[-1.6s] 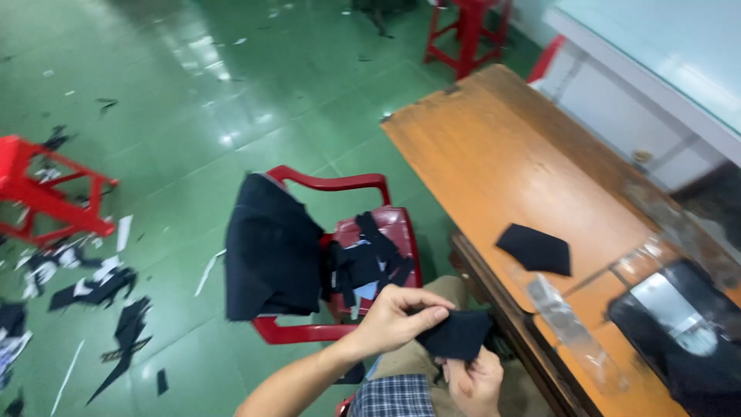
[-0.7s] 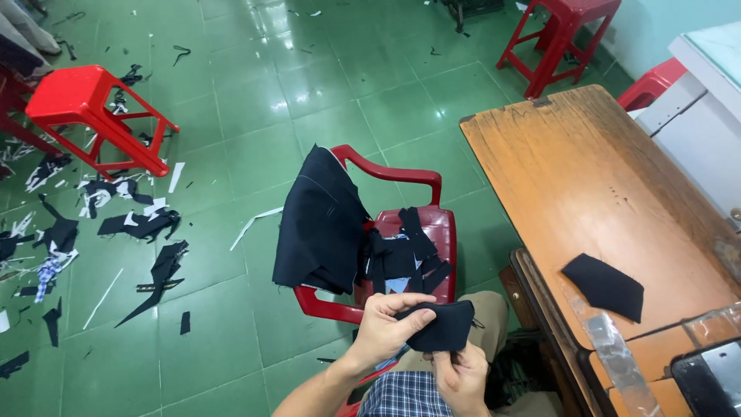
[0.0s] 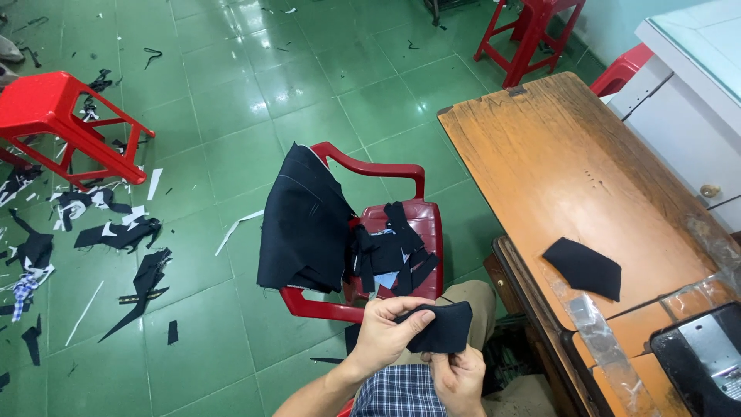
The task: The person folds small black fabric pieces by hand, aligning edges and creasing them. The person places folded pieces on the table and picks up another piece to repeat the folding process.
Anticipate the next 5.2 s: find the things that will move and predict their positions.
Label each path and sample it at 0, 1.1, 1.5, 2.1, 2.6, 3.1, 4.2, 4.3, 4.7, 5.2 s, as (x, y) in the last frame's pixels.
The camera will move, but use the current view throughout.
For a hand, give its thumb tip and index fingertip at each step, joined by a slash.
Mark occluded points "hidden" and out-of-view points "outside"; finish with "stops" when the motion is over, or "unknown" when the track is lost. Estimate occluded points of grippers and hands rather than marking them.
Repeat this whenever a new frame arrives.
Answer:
small black fabric piece: (439, 328) (554, 400) (565, 413) outside outside outside (487, 350) (491, 352) (505, 367) (535, 390)
left hand: (432, 315)/(435, 303) (572, 374)/(575, 374) (583, 385)/(587, 383) (581, 394)/(584, 391) (579, 389)/(584, 385) (577, 390)/(580, 387) (485, 326)/(488, 320) (489, 328)/(492, 322) (506, 337)/(509, 334) (544, 360)/(546, 360)
right hand: (434, 341)/(427, 355) (528, 405)/(515, 411) outside outside outside outside (478, 358)/(467, 373) (480, 358)/(467, 378) (494, 376)/(496, 407) (521, 402)/outside

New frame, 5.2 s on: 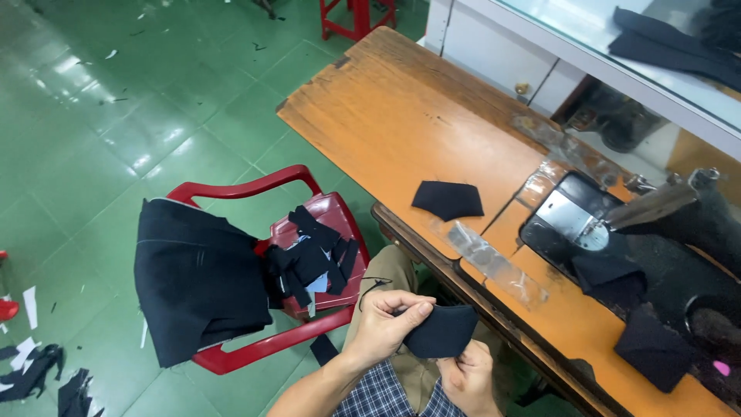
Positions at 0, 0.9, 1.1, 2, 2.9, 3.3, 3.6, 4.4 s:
right hand: (441, 345)/(447, 364) (441, 350)/(444, 365) (442, 351)/(451, 370) (440, 350)/(437, 365) (442, 354)/(439, 365) (440, 351)/(436, 361) (435, 349)/(434, 364) (430, 347)/(431, 366)

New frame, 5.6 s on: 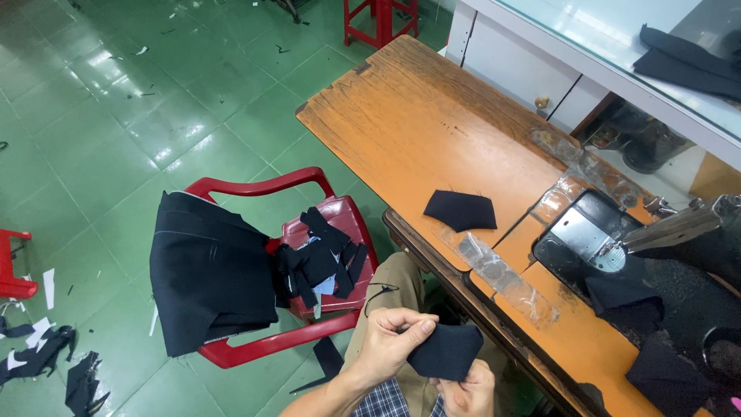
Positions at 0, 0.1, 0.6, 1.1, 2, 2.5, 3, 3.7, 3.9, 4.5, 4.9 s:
small black fabric piece: (446, 351) (446, 352) (448, 350) (452, 360) (445, 350) (461, 344) (460, 345) (463, 354) stops
left hand: (431, 323)/(437, 320) (432, 322)/(437, 319) (435, 323)/(438, 317) (438, 328)/(443, 328) (429, 325)/(432, 319) (437, 338)/(440, 302) (465, 338)/(472, 321) (470, 340)/(474, 332) stops
right hand: (436, 366)/(433, 379) (437, 366)/(433, 378) (436, 360)/(435, 383) (450, 376)/(452, 381) (442, 366)/(438, 387) (490, 359)/(483, 375) (477, 363)/(470, 382) (468, 362)/(455, 363) (469, 367)/(456, 365) (466, 365)/(455, 355) (466, 365)/(454, 364)

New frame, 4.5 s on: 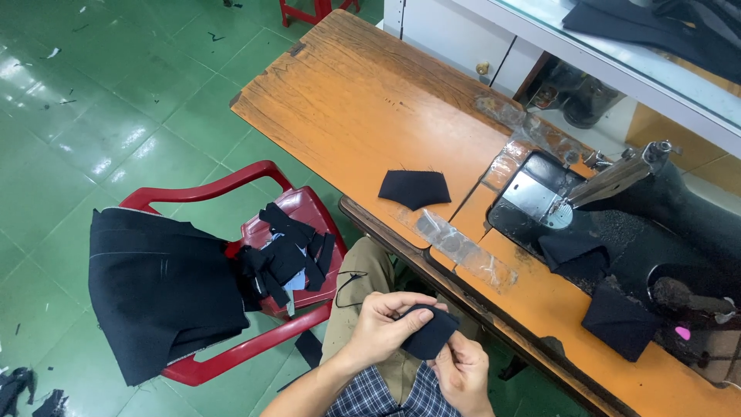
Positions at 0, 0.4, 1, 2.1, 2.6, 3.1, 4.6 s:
right hand: (435, 340)/(424, 331) (435, 339)/(424, 340) (434, 340)/(423, 340) (434, 338)/(428, 320) (437, 342)/(431, 353) (430, 336)/(421, 350) (430, 342)/(425, 328)

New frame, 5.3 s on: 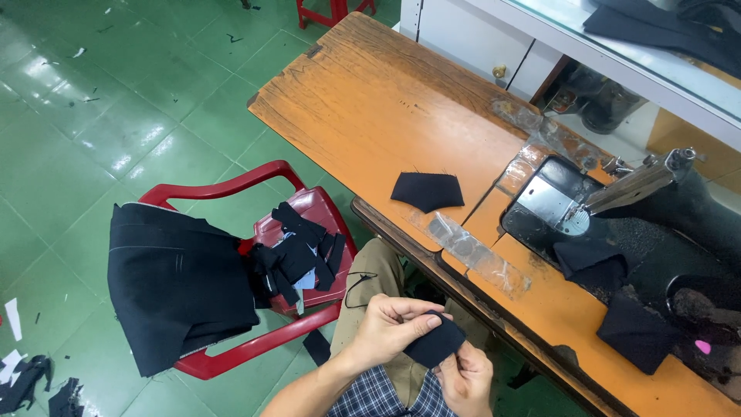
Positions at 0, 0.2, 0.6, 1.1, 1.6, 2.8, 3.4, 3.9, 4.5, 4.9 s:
small black fabric piece: (434, 339) (433, 339) (434, 341) (435, 343) (436, 346) (434, 350) (433, 346) (439, 343) (500, 336) (524, 350)
left hand: (436, 321)/(444, 309) (434, 318)/(442, 306) (436, 321)/(443, 311) (435, 323)/(442, 312) (433, 318)/(444, 315) (429, 321)/(440, 316) (427, 319)/(436, 311) (434, 316)/(441, 309) (518, 303)/(526, 303) (547, 322)/(556, 322)
right hand: (442, 345)/(435, 334) (443, 344)/(434, 332) (442, 343)/(436, 330) (442, 344)/(440, 326) (441, 347)/(432, 344) (440, 349)/(431, 350) (443, 350)/(431, 353) (446, 348)/(440, 362) (508, 349)/(493, 356) (529, 367)/(513, 377)

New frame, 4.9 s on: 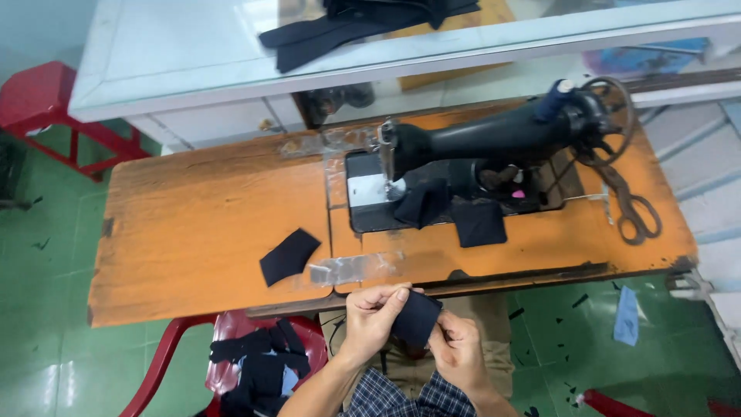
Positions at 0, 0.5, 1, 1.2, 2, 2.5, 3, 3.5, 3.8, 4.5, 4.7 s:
small black fabric piece: (415, 319) (417, 285) (425, 306) (426, 310) (440, 276) (406, 273) (421, 289) (396, 285) (406, 302) (418, 299) (421, 302)
thin metal pointed tool: hidden hidden (447, 276) (451, 279) (489, 251) (485, 257) (443, 264) (424, 280) hidden hidden hidden
left hand: (406, 294)/(412, 286) (409, 256)/(420, 256) (426, 273)/(432, 276) (429, 274)/(435, 280) (415, 283)/(413, 267) (395, 279)/(387, 260) (390, 281)/(387, 242) (380, 265)/(382, 245) (398, 281)/(402, 271) (410, 285)/(417, 270) (415, 286)/(421, 272)
right hand: (429, 321)/(428, 337) (443, 295)/(436, 298) (432, 292)/(443, 301) (435, 296)/(449, 305) (471, 268)/(469, 274) (468, 273)/(481, 254) (440, 273)/(448, 291) (430, 288)/(422, 283) (423, 293)/(421, 303) (432, 296)/(431, 311) (425, 298)/(416, 296)

